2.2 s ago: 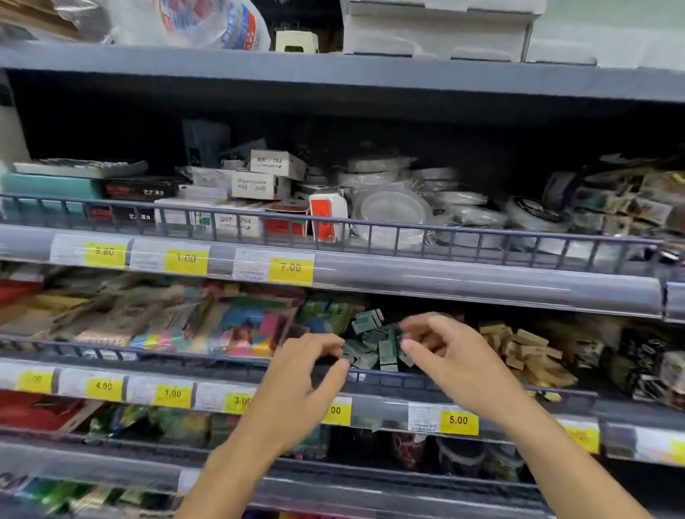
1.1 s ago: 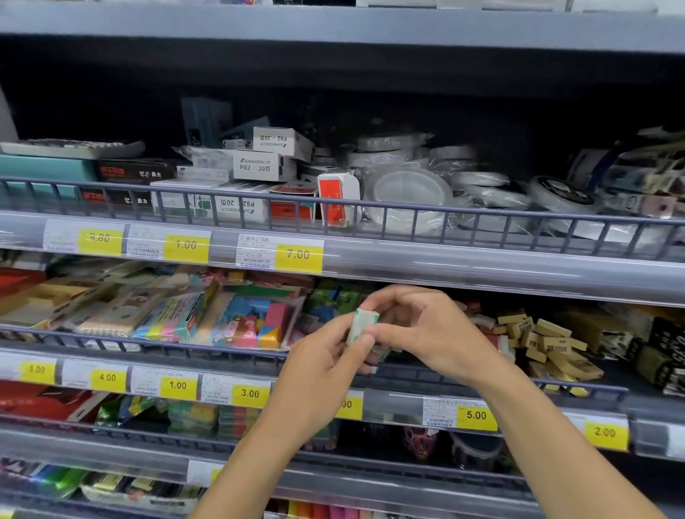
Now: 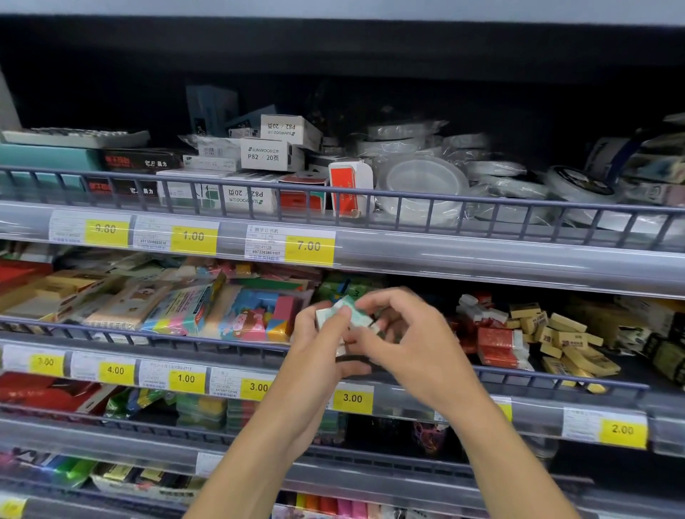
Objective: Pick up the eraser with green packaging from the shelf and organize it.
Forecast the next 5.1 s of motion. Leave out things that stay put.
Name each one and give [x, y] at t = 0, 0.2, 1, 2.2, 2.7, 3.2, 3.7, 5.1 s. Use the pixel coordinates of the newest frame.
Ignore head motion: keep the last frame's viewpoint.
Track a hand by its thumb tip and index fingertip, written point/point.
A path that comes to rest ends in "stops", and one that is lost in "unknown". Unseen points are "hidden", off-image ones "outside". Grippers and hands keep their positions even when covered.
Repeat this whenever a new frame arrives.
green and white eraser: [326, 323] [325, 322] hidden hidden hidden hidden hidden [294, 337]
green and white eraser: [352, 316] [340, 325] [324, 338] [334, 370] hidden hidden hidden hidden
green and white eraser: hidden hidden [379, 348] [337, 344] [324, 350] hidden hidden hidden
green and white eraser: hidden hidden hidden [368, 330] [347, 323] [329, 351] [327, 350] hidden
green and white eraser: hidden hidden hidden hidden hidden hidden [398, 322] [319, 356]
left hand: [348, 309]/[349, 303] [350, 309]/[349, 300] [338, 328]/[338, 304] [352, 352]/[356, 326] [328, 309]/[341, 319] [352, 338]/[348, 327] [349, 334]/[346, 325] [342, 340]/[330, 316]
right hand: [355, 330]/[355, 308] [340, 345]/[338, 322] [388, 350]/[369, 341] [361, 337]/[357, 315] [351, 339]/[340, 306] [379, 324]/[369, 298] [388, 327]/[388, 306] [388, 322]/[381, 313]

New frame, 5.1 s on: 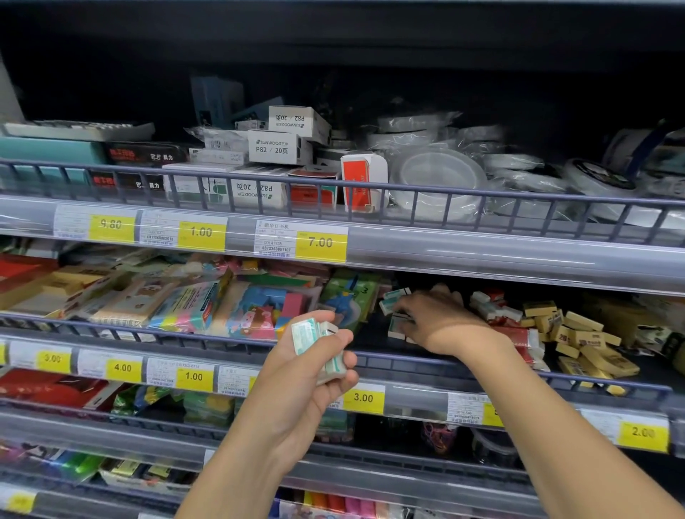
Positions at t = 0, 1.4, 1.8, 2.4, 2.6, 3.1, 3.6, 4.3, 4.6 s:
green and white eraser: [305, 336] outside outside outside outside outside outside outside outside
green and white eraser: [331, 355] outside outside outside outside outside outside outside outside
green and white eraser: [399, 326] outside outside outside outside outside outside outside outside
left hand: [355, 339]/[342, 314] outside outside outside outside outside outside outside outside
right hand: [398, 320]/[390, 310] outside outside outside outside outside outside outside outside

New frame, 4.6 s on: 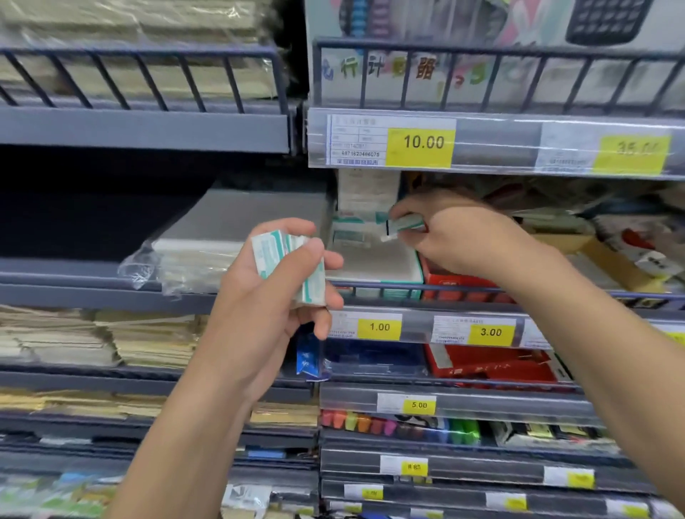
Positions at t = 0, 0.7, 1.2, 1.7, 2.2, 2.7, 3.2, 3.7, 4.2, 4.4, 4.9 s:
green and white eraser: [268, 253] [251, 248] [270, 253] [302, 258] [290, 264] [261, 269] [255, 269] [270, 272] [273, 273] [273, 273] [265, 271]
green and white eraser: [288, 244] [273, 239] [290, 246] [322, 253] [310, 259] [280, 262] [275, 262] [290, 268] [294, 268] [295, 267] [282, 263]
green and white eraser: hidden hidden hidden hidden [322, 259] [298, 267] [297, 268] [318, 271] [356, 269] [355, 271] [399, 233]
green and white eraser: [311, 276] [297, 270] [311, 272] [341, 284] [369, 269] [368, 230] [345, 246] hidden hidden hidden hidden
left hand: [317, 244]/[319, 230] [300, 241]/[302, 225] [322, 247]/[322, 228] [352, 246]/[356, 236] [347, 268]/[342, 248] [314, 281]/[315, 253] [316, 279]/[317, 265] [321, 275]/[330, 272] [329, 277]/[339, 270] [336, 274]/[335, 269] [318, 275]/[323, 288]
right hand: [399, 231]/[388, 215] [395, 234]/[388, 236] [379, 228]/[370, 229] [343, 302]/[325, 243] [377, 288]/[367, 263] [375, 228]/[379, 223] [357, 248]/[355, 246] [354, 243]/[343, 238] [368, 286]/[358, 256] [367, 286]/[356, 257] [400, 231]/[403, 227]

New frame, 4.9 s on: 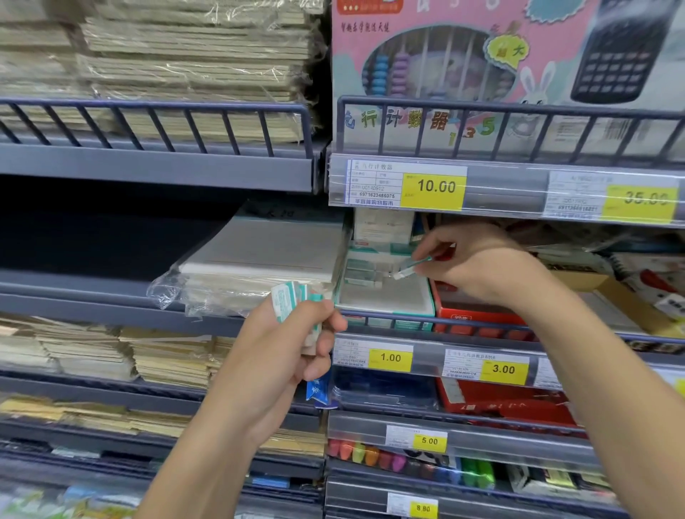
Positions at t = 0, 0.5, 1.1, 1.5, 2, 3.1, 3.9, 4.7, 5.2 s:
green and white eraser: [284, 301] [283, 302] [296, 304] [294, 302] [280, 296] [289, 307] [289, 301] [317, 297] [328, 300]
green and white eraser: [300, 293] [301, 294] [317, 299] [316, 295] [305, 292] [323, 298] [360, 272] [407, 282] [395, 274]
green and white eraser: [315, 300] [319, 296] [338, 293] [356, 285] [375, 252] hidden hidden hidden hidden
green and white eraser: [412, 266] [394, 279] hidden hidden hidden hidden hidden hidden hidden
left hand: [332, 306]/[337, 319] [329, 301]/[345, 312] [339, 302]/[343, 301] [341, 290]/[345, 290] [322, 307]/[313, 306] [330, 305]/[340, 313] [331, 289]/[341, 297] [330, 295]/[340, 308] [342, 306]/[340, 292]
right hand: [413, 265]/[416, 261] [406, 275]/[396, 278] [367, 281]/[347, 263] [365, 286]/[354, 261] [386, 258]/[383, 243] [347, 276]/[331, 265] [374, 278]/[362, 262] [404, 282]/[397, 278] [385, 281]/[381, 273]

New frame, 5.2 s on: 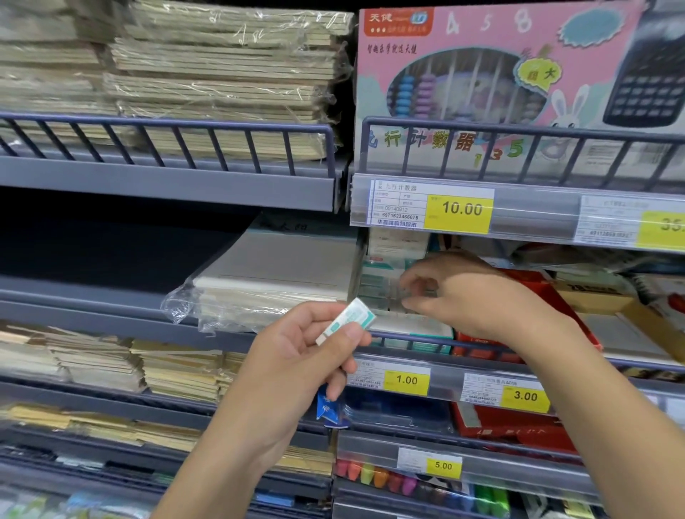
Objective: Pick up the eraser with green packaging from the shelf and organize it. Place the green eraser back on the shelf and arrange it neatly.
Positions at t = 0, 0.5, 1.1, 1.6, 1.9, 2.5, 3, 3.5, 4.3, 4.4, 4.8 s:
green and white eraser: [347, 322] [373, 307] [386, 317] [408, 289] [378, 307] [371, 312] hidden hidden hidden hidden hidden
left hand: [362, 329]/[358, 313] [358, 309]/[368, 311] [370, 308]/[376, 305] [363, 319]/[363, 299] [360, 341]/[365, 325] [359, 340]/[366, 326] [313, 343]/[328, 318] outside outside outside outside
right hand: [401, 300]/[397, 291] [380, 317]/[368, 294] [371, 332]/[357, 282] [411, 296]/[403, 275] [381, 307]/[381, 294] [371, 318]/[364, 309] [388, 324]/[379, 313] outside outside outside outside

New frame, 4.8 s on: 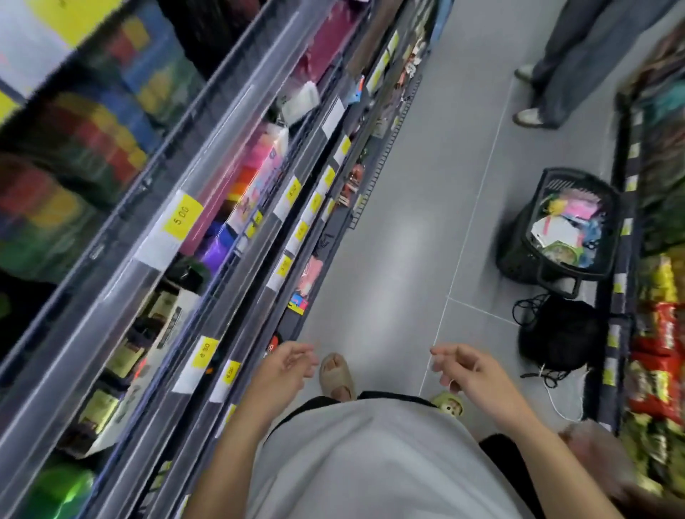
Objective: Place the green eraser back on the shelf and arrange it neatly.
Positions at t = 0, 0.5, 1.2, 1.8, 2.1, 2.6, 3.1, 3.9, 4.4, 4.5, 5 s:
left hand: [309, 360]/[314, 353] [341, 222]/[346, 218] outside outside outside outside outside outside outside outside outside
right hand: [442, 362]/[431, 357] [458, 247]/[450, 249] outside outside outside outside outside outside outside outside outside

